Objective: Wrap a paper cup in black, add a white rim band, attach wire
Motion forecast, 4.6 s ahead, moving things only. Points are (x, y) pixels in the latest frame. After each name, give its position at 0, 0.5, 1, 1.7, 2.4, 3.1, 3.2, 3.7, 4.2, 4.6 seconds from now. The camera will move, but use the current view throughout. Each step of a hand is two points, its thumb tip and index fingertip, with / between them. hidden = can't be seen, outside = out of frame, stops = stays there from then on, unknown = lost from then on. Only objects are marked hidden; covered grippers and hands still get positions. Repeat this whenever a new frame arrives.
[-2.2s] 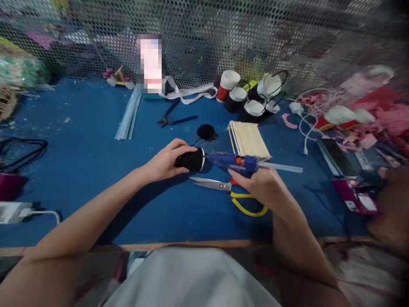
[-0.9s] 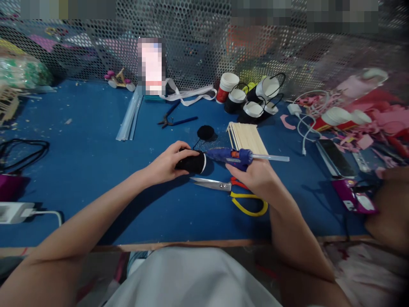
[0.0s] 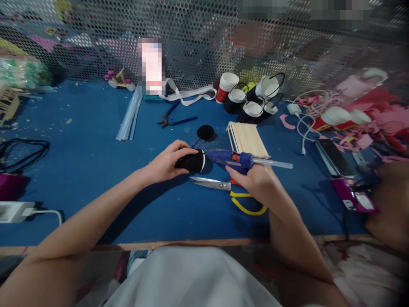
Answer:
black yarn-wrapped paper cup: (192, 160) (191, 160) (191, 159) (191, 159) (190, 159) (190, 161) (189, 161) (189, 158) (193, 177) (193, 179)
blue hot glue gun: (234, 159) (235, 164) (234, 170) (233, 169) (233, 163) (226, 153) (232, 149) (252, 135) (257, 144) (257, 144)
left hand: (188, 170)/(199, 152) (188, 170)/(198, 151) (188, 170)/(197, 149) (189, 170)/(198, 149) (188, 170)/(197, 150) (188, 171)/(197, 152) (188, 171)/(197, 151) (188, 171)/(194, 149) (191, 190)/(195, 165) (192, 190)/(194, 165)
right hand: (231, 169)/(227, 164) (240, 172)/(227, 172) (234, 175)/(228, 176) (234, 174)/(229, 178) (230, 170)/(229, 167) (224, 161)/(231, 166) (226, 159)/(232, 160) (253, 139)/(262, 144) (202, 153)/(192, 159) (212, 151)/(207, 154)

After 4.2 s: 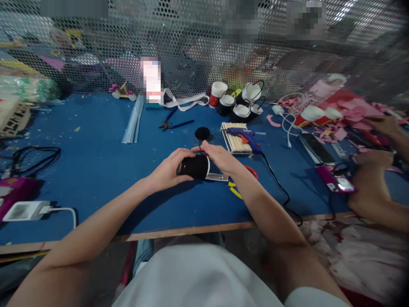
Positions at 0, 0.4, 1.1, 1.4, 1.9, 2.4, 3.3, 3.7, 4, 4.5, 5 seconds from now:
black yarn-wrapped paper cup: (194, 167) (195, 170) (198, 171) (199, 170) (198, 170) (198, 170) (199, 157) (201, 159) (199, 160) (199, 161) (199, 164)
left hand: (194, 179)/(196, 157) (195, 178)/(194, 158) (195, 183)/(199, 160) (196, 183)/(199, 159) (195, 184)/(200, 160) (196, 183)/(199, 159) (201, 165)/(199, 147) (201, 169)/(202, 150) (197, 170)/(200, 153) (200, 172)/(201, 153) (200, 174)/(204, 155)
right hand: (201, 146)/(192, 153) (209, 144)/(205, 148) (207, 150)/(206, 157) (207, 151)/(206, 157) (206, 152)/(205, 158) (205, 152)/(204, 159) (209, 158)/(209, 156) (218, 137)/(208, 144) (220, 138)/(213, 151) (216, 141)/(204, 147) (235, 130)/(229, 138)

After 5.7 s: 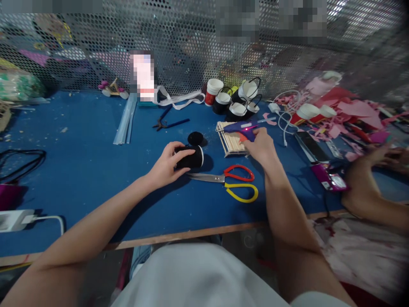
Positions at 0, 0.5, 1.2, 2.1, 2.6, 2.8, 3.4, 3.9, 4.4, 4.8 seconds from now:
blue hot glue gun: (243, 135) (245, 133) (228, 156) (225, 155) (225, 154) (228, 157) (225, 152) stops

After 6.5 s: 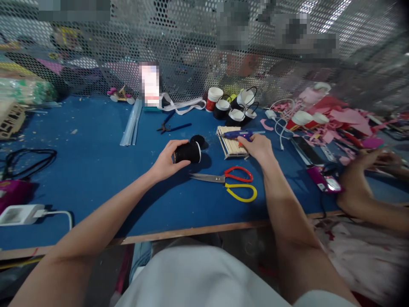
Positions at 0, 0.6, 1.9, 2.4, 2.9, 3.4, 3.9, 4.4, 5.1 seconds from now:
black yarn-wrapped paper cup: (187, 153) (199, 167) (199, 169) (199, 168) (199, 167) (196, 157) (190, 158) (191, 161) (184, 156)
left hand: (189, 161)/(189, 142) (197, 178)/(203, 152) (197, 178)/(201, 158) (197, 178)/(200, 157) (196, 178)/(199, 155) (196, 168)/(192, 146) (193, 167)/(191, 148) (193, 173)/(193, 153) (187, 165)/(183, 147)
right hand: (240, 139)/(247, 144) (205, 145)/(196, 158) (213, 144)/(209, 148) (209, 147)/(207, 153) (207, 150)/(205, 156) (209, 153)/(207, 157) (208, 155)/(207, 154) (215, 147)/(206, 156) (241, 138)/(241, 141)

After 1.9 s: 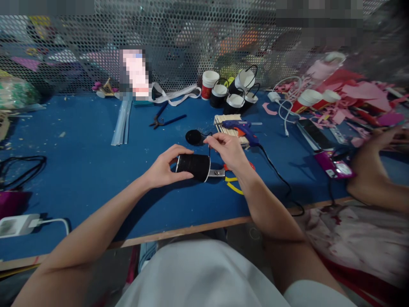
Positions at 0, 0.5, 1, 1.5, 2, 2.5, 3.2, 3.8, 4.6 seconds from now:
black yarn-wrapped paper cup: (194, 166) (193, 165) (194, 164) (189, 154) (184, 154) (185, 158) (178, 152) (178, 155) (173, 151)
blue hot glue gun: (242, 129) (242, 129) (242, 129) (242, 129) (242, 129) (242, 129) (242, 129) (246, 119) (220, 151)
left hand: (192, 176)/(195, 154) (191, 176)/(194, 153) (191, 176)/(192, 151) (190, 165)/(184, 141) (187, 165)/(184, 143) (188, 170)/(186, 149) (181, 162)/(175, 143) (181, 164)/(178, 144) (175, 158)/(171, 140)
right hand: (208, 138)/(205, 142) (204, 141)/(203, 147) (201, 144)/(201, 150) (202, 148)/(201, 153) (202, 150)/(202, 149) (209, 140)/(201, 151) (240, 128)/(240, 130) (242, 133)/(251, 121) (218, 160)/(213, 159)

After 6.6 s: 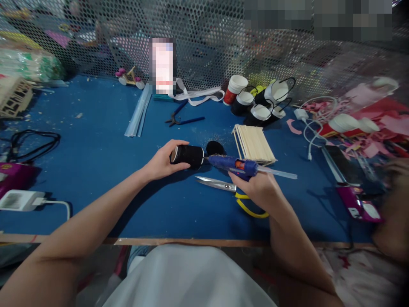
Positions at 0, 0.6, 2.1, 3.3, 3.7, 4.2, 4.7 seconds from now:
blue hot glue gun: (237, 166) (236, 161) (236, 164) (236, 168) (243, 166) (267, 134) (267, 146)
right hand: (235, 176)/(228, 173) (230, 169)/(231, 167) (231, 174)/(230, 171) (235, 178)/(229, 173) (234, 175)/(233, 172) (264, 137)/(270, 145) (225, 156)/(213, 169)

